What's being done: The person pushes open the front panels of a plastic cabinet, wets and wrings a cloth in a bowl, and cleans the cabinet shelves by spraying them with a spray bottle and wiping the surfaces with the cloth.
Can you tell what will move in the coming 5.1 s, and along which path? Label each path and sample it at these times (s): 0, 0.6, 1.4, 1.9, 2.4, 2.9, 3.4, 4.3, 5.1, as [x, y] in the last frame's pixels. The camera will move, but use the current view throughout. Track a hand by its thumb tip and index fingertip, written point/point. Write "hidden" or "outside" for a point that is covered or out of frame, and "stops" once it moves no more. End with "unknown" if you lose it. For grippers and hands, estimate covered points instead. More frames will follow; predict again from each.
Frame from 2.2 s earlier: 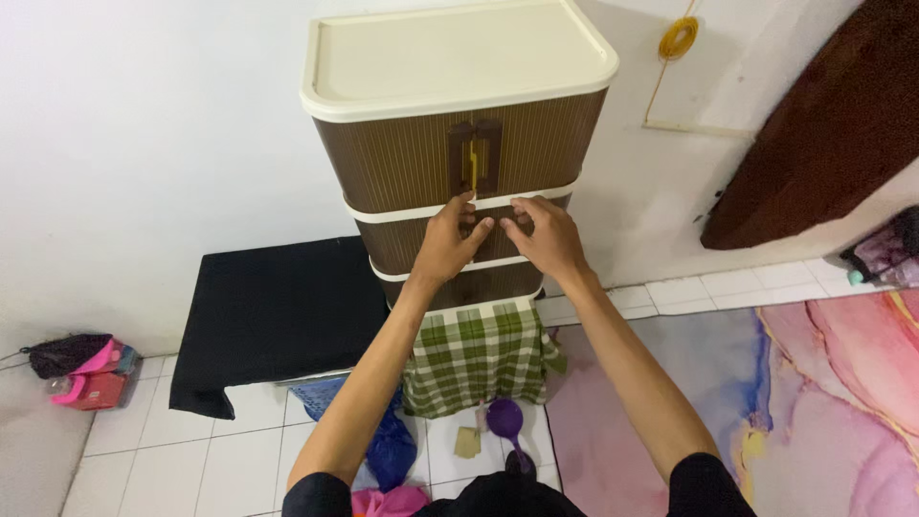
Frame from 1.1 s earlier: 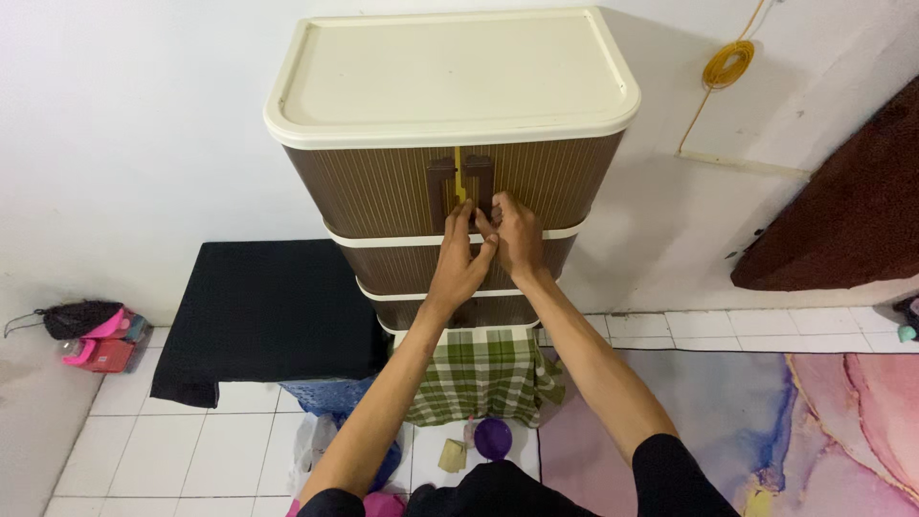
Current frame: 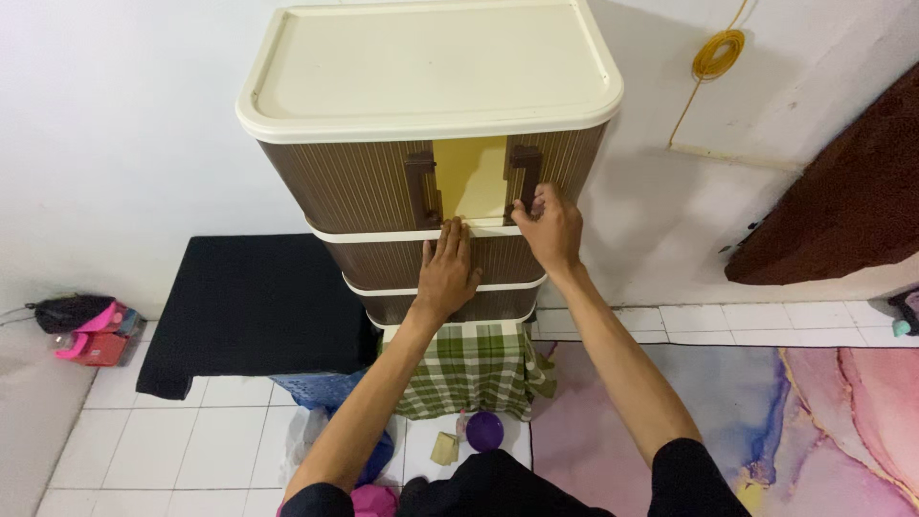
brown ribbed cabinet door: [546, 169] [575, 169] [595, 166] stops
brown ribbed cabinet door: [356, 187] [356, 187] [356, 187] [356, 187] [362, 184] [348, 185] [332, 181] [287, 177] [277, 178]
left hand: [477, 272]/[461, 224] [482, 271]/[463, 224] [483, 273]/[464, 224] [472, 265]/[461, 227] [433, 210]/[414, 203] [408, 208]/[391, 203] [382, 208]/[363, 201] [297, 199]/[282, 182] [287, 191]/[275, 169]
right hand: [517, 202]/[535, 196] [564, 198]/[584, 181] [590, 184]/[599, 165] [482, 259]/[484, 224] [457, 259]/[457, 222] [453, 255]/[456, 223] [448, 252]/[452, 222] stops

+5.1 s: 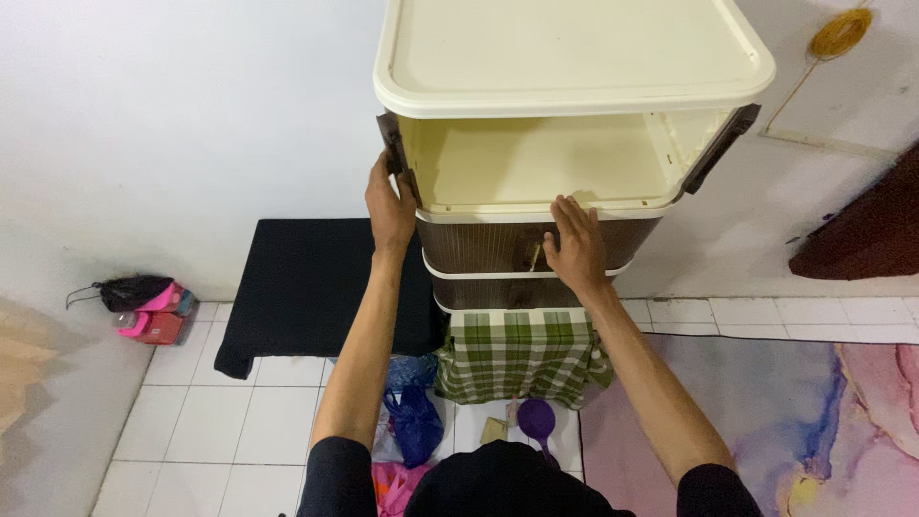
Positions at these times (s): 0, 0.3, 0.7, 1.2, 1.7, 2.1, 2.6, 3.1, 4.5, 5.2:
brown ribbed cabinet door: [622, 243] [622, 243] [622, 243] [605, 242] [616, 237] [620, 236] [635, 236] [646, 234] [657, 234] [657, 234]
left hand: [400, 171]/[389, 149] [478, 225]/[470, 201] [516, 256]/[520, 208] [517, 258]/[520, 207] [516, 258]/[521, 206] [520, 258]/[522, 207] [524, 259]/[520, 206] [522, 257]/[521, 207] [531, 247]/[516, 229] [514, 245]/[504, 228]
right hand: [547, 234]/[556, 204] [547, 233]/[554, 204] [548, 239]/[554, 205] [544, 246]/[561, 241] [571, 239]/[587, 239] [594, 240]/[608, 237] [635, 233]/[648, 229] [656, 228]/[660, 216] [557, 261]/[561, 221] [542, 262]/[556, 215]

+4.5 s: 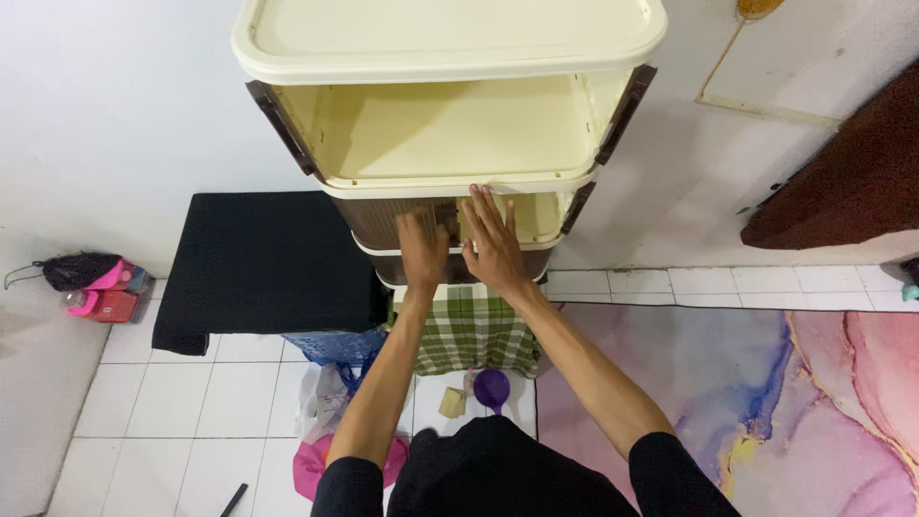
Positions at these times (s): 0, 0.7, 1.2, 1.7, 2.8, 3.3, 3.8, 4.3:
brown ribbed cabinet door: [391, 223] [372, 224] [355, 224] [339, 222] [325, 221] [340, 215] stops
left hand: [442, 226]/[425, 207] [425, 224]/[412, 206] [394, 225]/[378, 211] [346, 219]/[334, 209] [326, 220]/[315, 196] [400, 287]/[388, 259] [447, 305]/[435, 272] [445, 286]/[442, 250]
right hand: [468, 240]/[465, 199] [455, 241]/[461, 193] [454, 240]/[457, 193] [451, 241]/[456, 193] [451, 241]/[454, 196] [458, 244]/[458, 204] [514, 271]/[519, 254] [488, 277]/[500, 264]

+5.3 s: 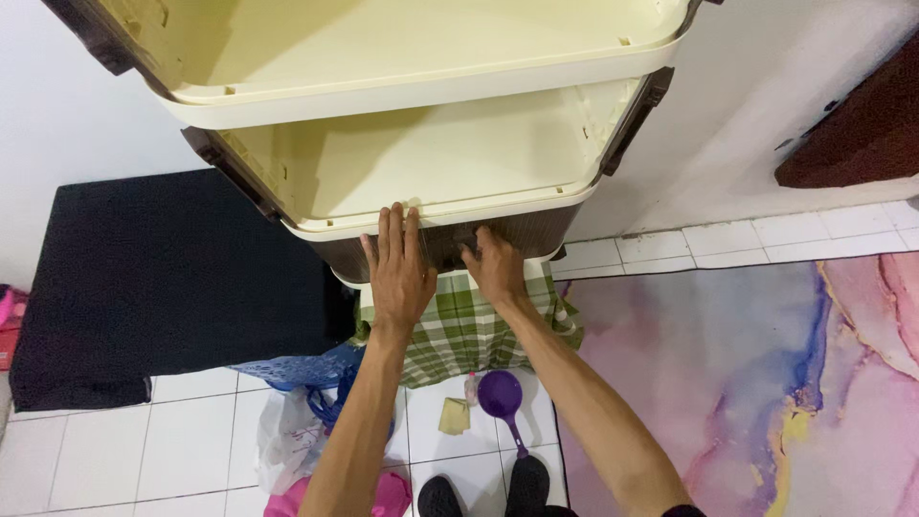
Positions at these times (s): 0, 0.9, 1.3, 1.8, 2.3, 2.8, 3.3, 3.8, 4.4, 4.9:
brown ribbed cabinet door: [528, 234] [570, 226] [579, 221] [564, 231] stops
brown ribbed cabinet door: [350, 258] [350, 258] [350, 258] [380, 252] [354, 258] [350, 253] [321, 258] [311, 253] [316, 268] [278, 292]
left hand: [422, 269]/[410, 211] [430, 259]/[402, 207] [435, 260]/[405, 205] [448, 249]/[427, 243] [414, 252]/[394, 249] [374, 259]/[323, 245] [323, 254]/[298, 224] [310, 252]/[307, 220] [342, 290]/[307, 256] [354, 346]/[323, 301]
right hand: [462, 247]/[477, 242] [575, 221]/[583, 207] [586, 214]/[592, 196] [464, 271]/[461, 237] [436, 266]/[435, 217] [435, 267]/[436, 217] [435, 263]/[435, 216] [435, 263]/[438, 216] [443, 272]/[444, 227] [443, 315]/[449, 268]

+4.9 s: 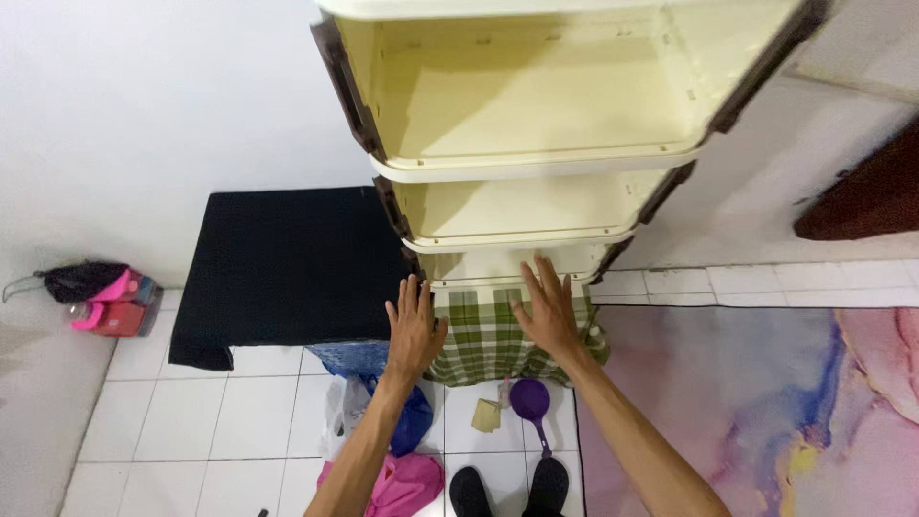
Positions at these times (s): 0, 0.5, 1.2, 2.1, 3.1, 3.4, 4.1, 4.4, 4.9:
pale yellow cloth: [487, 415] [487, 415] [487, 415] [487, 415] [496, 398] [494, 396] [534, 395] [544, 390] [543, 393]
left hand: [443, 318]/[423, 280] [456, 355]/[440, 307] [498, 445]/[480, 397] [488, 436]/[475, 407] [488, 414]/[489, 406] [491, 407]/[486, 402] [525, 395]/[522, 388] [533, 391]/[531, 386] [539, 399]/[540, 380]
right hand: [513, 301]/[523, 263] [536, 355]/[556, 313] [577, 447]/[594, 399] [550, 432]/[561, 404] [530, 408]/[531, 399] [532, 405]/[531, 400] [529, 416]/[528, 409] [544, 405]/[565, 389] [543, 396]/[545, 389]

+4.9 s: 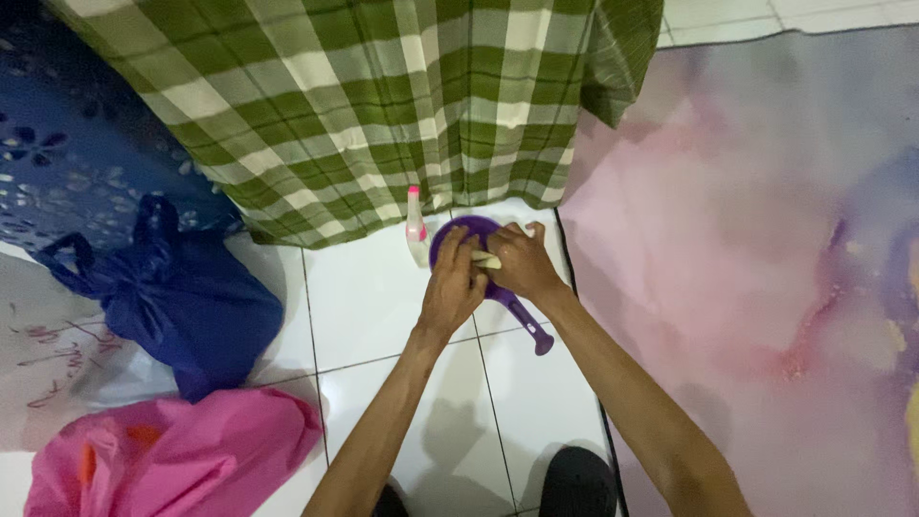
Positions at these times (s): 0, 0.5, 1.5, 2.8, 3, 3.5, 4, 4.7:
left hand: [476, 271]/[470, 231] [471, 276]/[472, 266] [472, 271]/[475, 267] [463, 266]/[471, 259] [461, 272]/[468, 272] [466, 262]/[473, 249] [467, 259]/[461, 255] [463, 257]/[465, 252]
right hand: [489, 270]/[489, 255] [491, 272]/[491, 275] [499, 274]/[486, 263] [486, 253]/[486, 258] [484, 268]/[489, 255] [495, 239]/[483, 237] [494, 253]/[504, 250] [490, 265]/[486, 261]

